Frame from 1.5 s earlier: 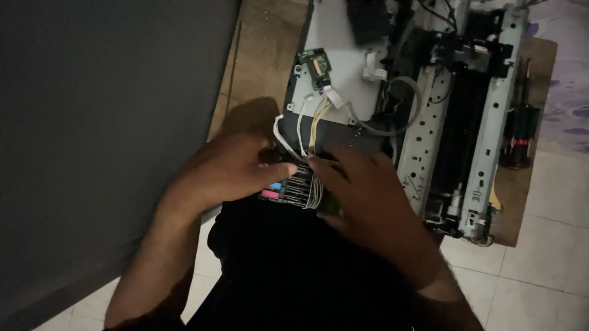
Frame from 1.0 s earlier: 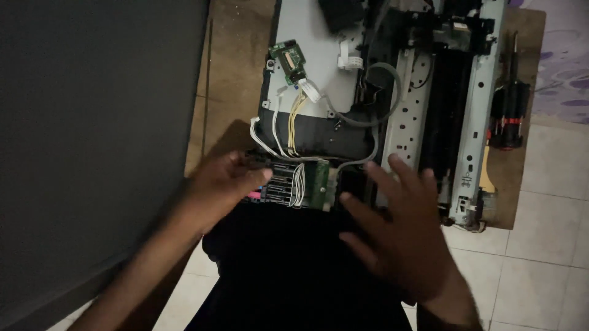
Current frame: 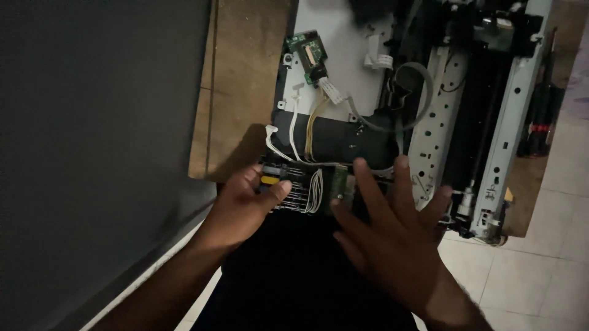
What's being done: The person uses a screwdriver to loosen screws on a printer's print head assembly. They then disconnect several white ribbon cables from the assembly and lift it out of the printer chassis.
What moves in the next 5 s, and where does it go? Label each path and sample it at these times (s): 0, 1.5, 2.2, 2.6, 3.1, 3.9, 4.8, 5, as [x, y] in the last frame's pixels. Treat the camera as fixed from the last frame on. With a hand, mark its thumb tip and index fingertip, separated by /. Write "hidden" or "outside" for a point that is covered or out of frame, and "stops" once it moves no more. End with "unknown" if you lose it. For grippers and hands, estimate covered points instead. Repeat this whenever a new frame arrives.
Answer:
bundle of white and yellow wires with connectors: [294, 138] [294, 138] [319, 135] [326, 135] [317, 139] [318, 135] [321, 140] [315, 136]
left hand: [290, 182]/[293, 173] [284, 171]/[268, 146] [324, 155]/[310, 159] [322, 155]/[329, 135] [313, 157]/[301, 162] [320, 155]/[316, 149] [327, 160]/[326, 163] [328, 158]/[288, 157]
right hand: [342, 234]/[338, 204] [354, 245]/[351, 208] [355, 244]/[352, 205] [356, 244]/[351, 204] [357, 245]/[352, 205] [357, 247]/[354, 207] [357, 196]/[354, 156] [331, 222]/[325, 180]

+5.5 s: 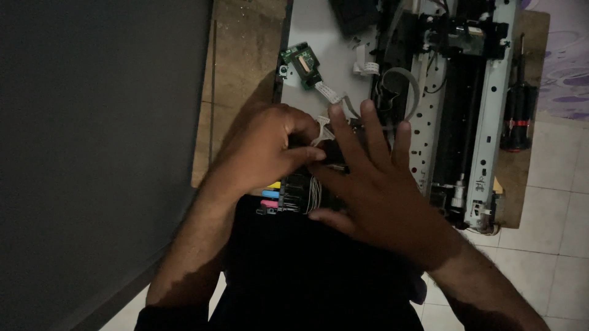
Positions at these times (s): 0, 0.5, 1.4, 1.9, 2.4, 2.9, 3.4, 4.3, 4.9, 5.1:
bundle of white and yellow wires with connectors: [321, 133] [324, 129] [321, 131] [321, 128] [313, 129] [317, 125] [320, 124] [312, 117] [319, 123] [318, 120]
left hand: [328, 155]/[309, 154] [331, 149]/[314, 150] [325, 151]/[305, 150] [329, 153]/[311, 143] [318, 147]/[307, 134] [321, 148]/[310, 134] [323, 137]/[311, 133] [314, 127]/[304, 121] [328, 141]/[314, 134] [325, 139]/[313, 132]
right hand: [309, 217]/[307, 159] [307, 219]/[303, 157] [301, 220]/[301, 159] [310, 217]/[309, 160] [312, 215]/[308, 164] [317, 217]/[315, 168] [296, 209]/[300, 148] [311, 213]/[312, 160] [313, 212]/[299, 152] [314, 209]/[304, 152]

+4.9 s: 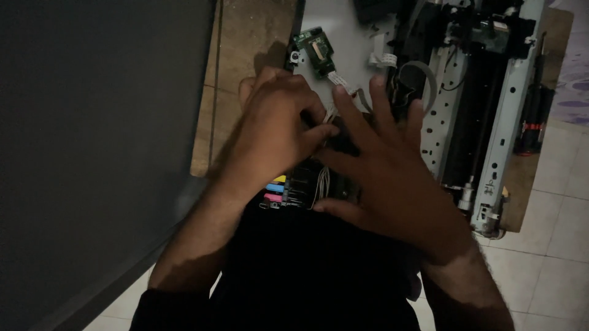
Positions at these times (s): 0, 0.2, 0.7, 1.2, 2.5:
bundle of white and yellow wires with connectors: [329, 117] [329, 113] [326, 110] [323, 114] [304, 113]
left hand: [337, 136]/[324, 128] [334, 134]/[322, 126] [323, 127]/[314, 117] [320, 135]/[314, 111] [317, 130]/[285, 82]
right hand: [318, 210]/[307, 147] [319, 206]/[313, 147] [315, 218]/[313, 148] [316, 214]/[317, 147] [416, 254]/[427, 199]

